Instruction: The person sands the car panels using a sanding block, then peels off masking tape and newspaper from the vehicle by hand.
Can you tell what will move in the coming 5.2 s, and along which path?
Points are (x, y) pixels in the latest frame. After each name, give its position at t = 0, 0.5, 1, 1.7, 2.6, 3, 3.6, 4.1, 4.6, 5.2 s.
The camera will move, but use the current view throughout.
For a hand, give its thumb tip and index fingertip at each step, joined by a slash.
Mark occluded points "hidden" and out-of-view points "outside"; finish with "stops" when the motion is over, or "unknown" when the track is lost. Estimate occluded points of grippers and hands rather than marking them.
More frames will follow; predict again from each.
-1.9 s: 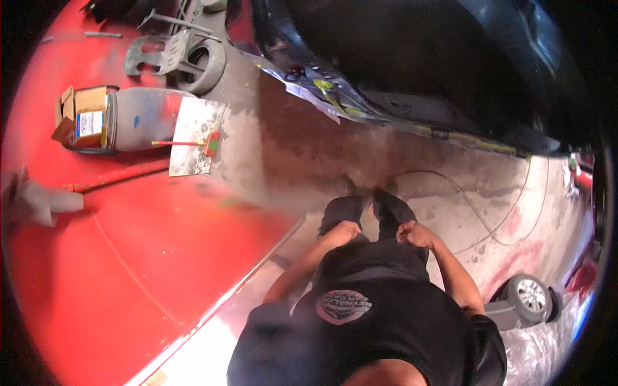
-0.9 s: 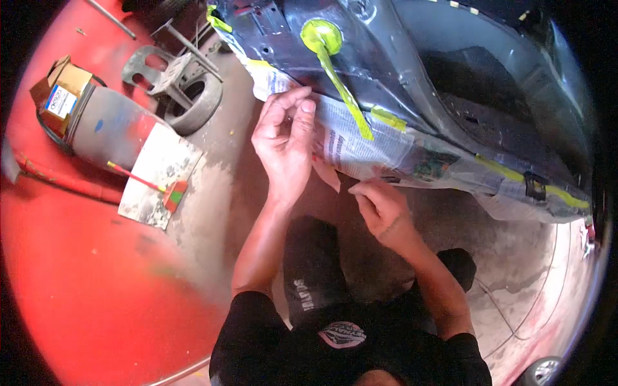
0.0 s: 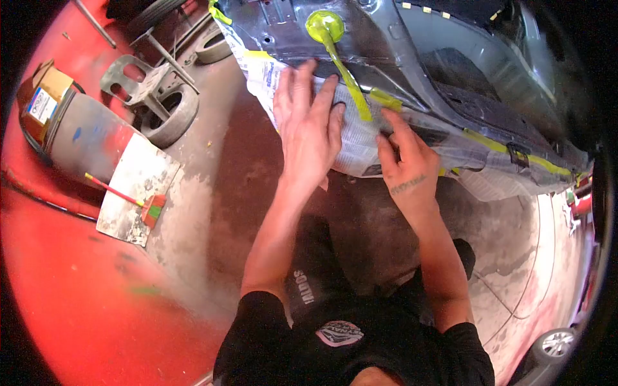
newspaper masking sheet edged with yellow tape: (362, 140) (363, 144) (361, 145) (365, 144) (341, 140) (328, 144) (287, 147) (286, 128) (294, 127) (311, 146)
left hand: (337, 108)/(331, 80) (338, 102)/(338, 92) (340, 104)/(338, 99) (340, 102)/(340, 102) (266, 73)/(275, 60) (237, 92)/(241, 86) (247, 102)/(257, 102) (243, 60)/(245, 63) (248, 65)/(249, 68) (287, 142)/(287, 143)
right hand: (384, 139)/(388, 115) (387, 134)/(389, 109) (379, 136)/(379, 111) (383, 116)/(379, 105) (364, 109)/(367, 106) (361, 108)/(367, 106) (302, 130)/(291, 117) (318, 135)/(315, 123) (326, 135)/(322, 123) (324, 162)/(321, 154)

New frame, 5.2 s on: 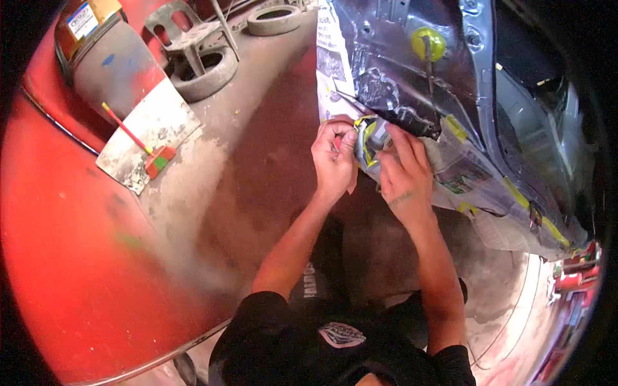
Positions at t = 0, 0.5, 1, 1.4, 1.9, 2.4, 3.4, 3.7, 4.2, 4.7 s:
newspaper masking sheet edged with yellow tape: (381, 145) (384, 150) (380, 149) (386, 151) (383, 152) (387, 153) (392, 167) (395, 168) (398, 166) (401, 176)
left hand: (352, 132)/(351, 133) (321, 134)/(328, 130) (321, 120)/(320, 124) (331, 88)/(323, 91) (330, 90)/(329, 94) (323, 103)/(323, 105) (326, 112)/(323, 117) (325, 119)/(324, 120) (322, 133)/(319, 134) (324, 200)/(323, 196)
right hand: (386, 164)/(386, 155) (354, 150)/(356, 143) (341, 147)/(340, 139) (338, 158)/(335, 148) (333, 158)/(332, 150) (335, 156)/(334, 144) (339, 168)/(339, 163) (336, 167)/(337, 163) (340, 171)/(341, 167) (345, 204)/(347, 197)

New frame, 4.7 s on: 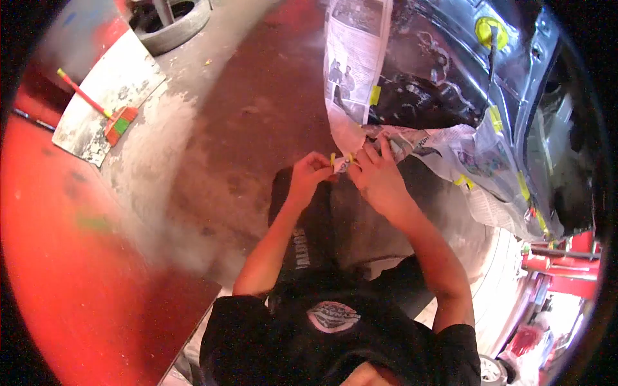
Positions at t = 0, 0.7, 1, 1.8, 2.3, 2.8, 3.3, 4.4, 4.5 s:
newspaper masking sheet edged with yellow tape: (420, 150) (441, 157) (440, 156) (433, 153) (455, 157) (461, 183) (486, 199) (505, 210) (492, 209)
left hand: (329, 167)/(327, 162) (361, 135)/(365, 125) (358, 140)/(362, 129) (357, 156)/(356, 145) (368, 188)/(375, 183) (467, 152)/(467, 138) (494, 127)/(491, 107) (500, 226)/(508, 218) (508, 209)/(511, 201)
right hand: (359, 174)/(359, 166) (390, 203)/(388, 196) (390, 200)/(387, 193) (389, 185)/(387, 179) (399, 189)/(394, 174) (434, 231)/(442, 220) (483, 230)/(493, 224) (485, 219)/(498, 203) (482, 225)/(493, 212)

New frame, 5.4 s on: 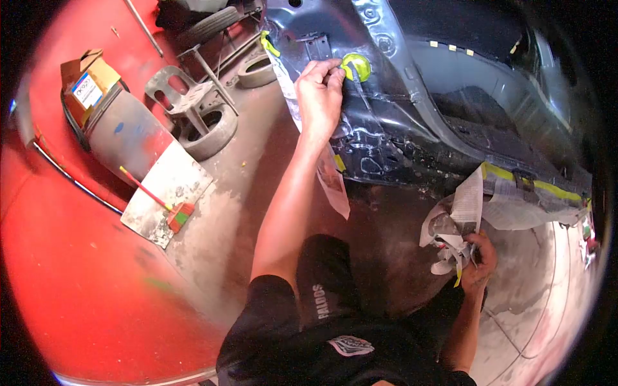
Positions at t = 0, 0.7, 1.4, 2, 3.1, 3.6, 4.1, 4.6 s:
newspaper masking sheet edged with yellow tape: (459, 222) (452, 220) (449, 218) (450, 216) stops
left hand: (340, 72)/(338, 63) (333, 73)/(331, 67) (338, 65)/(335, 66) (334, 66)/(336, 67) (337, 64)/(335, 57) (342, 61)/(339, 58) (351, 73)/(349, 69) (362, 68)/(359, 62)
right hand: (461, 249)/(468, 239) (458, 247)/(461, 232) (456, 241)/(458, 228) (456, 238)/(458, 225) (449, 239)/(456, 224) (453, 239)/(456, 225) (450, 240)/(453, 222) (453, 235)/(456, 222)

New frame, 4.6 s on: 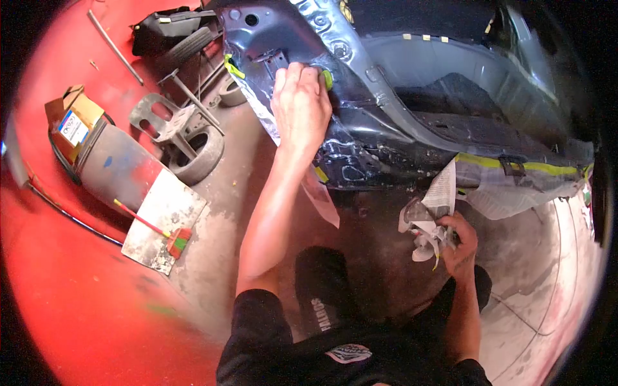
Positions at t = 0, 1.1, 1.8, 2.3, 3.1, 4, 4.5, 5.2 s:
newspaper masking sheet edged with yellow tape: (433, 212) (431, 207) (427, 208) (429, 212) (413, 202) stops
round patch of yellow masking tape: (326, 80) (321, 101) (344, 151) (339, 157) (343, 160) (345, 165) (344, 164) (349, 162)
left hand: (321, 80)/(317, 74) (313, 108)/(304, 89) (344, 164)/(340, 160) (325, 166)/(330, 165) (333, 169)/(336, 166) (330, 177)/(336, 169) (340, 167)/(343, 160) (343, 166)/(349, 159)
right hand: (442, 236)/(443, 222) (438, 227)/(441, 211) (434, 237)/(435, 209) (427, 236)/(431, 201) (389, 210)/(385, 178) (351, 192)/(351, 185) (356, 192)/(358, 179) (360, 168)/(360, 170)

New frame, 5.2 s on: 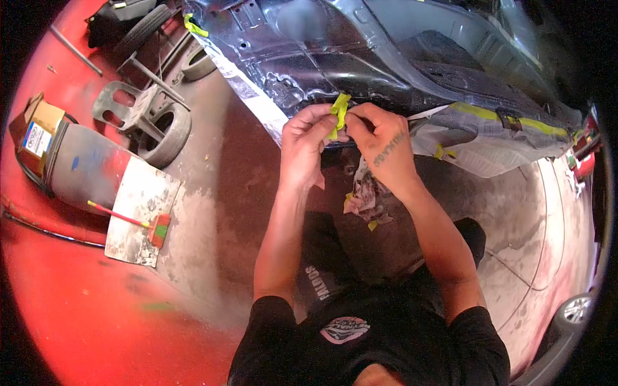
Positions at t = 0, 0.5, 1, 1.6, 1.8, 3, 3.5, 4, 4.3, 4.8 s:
newspaper masking sheet edged with yellow tape: (420, 150) (420, 150) (420, 150) (420, 150) (420, 150) (420, 150) (451, 164) (472, 180) (483, 188) (484, 185)
round patch of yellow masking tape: (339, 112) (338, 114) (334, 113) (326, 111) (328, 109) (375, 138) (437, 189) hidden hidden hidden
left hand: (332, 116)/(338, 109) (338, 111)/(340, 103) (328, 104)/(333, 99) (318, 116)/(324, 112) (323, 116)/(327, 112) (351, 146)/(347, 140) (420, 217)/(419, 208) (451, 254)/(456, 249) (456, 256)/(463, 251) (465, 211)/(472, 198)
right hand: (353, 117)/(352, 119) (349, 123)/(354, 127) (346, 142)/(349, 143) (344, 134)/(348, 130) (336, 119)/(338, 119) (414, 143)/(428, 117) (459, 178)/(461, 178) (495, 183)/(507, 162) (508, 218)/(511, 204) (500, 238)/(500, 229)

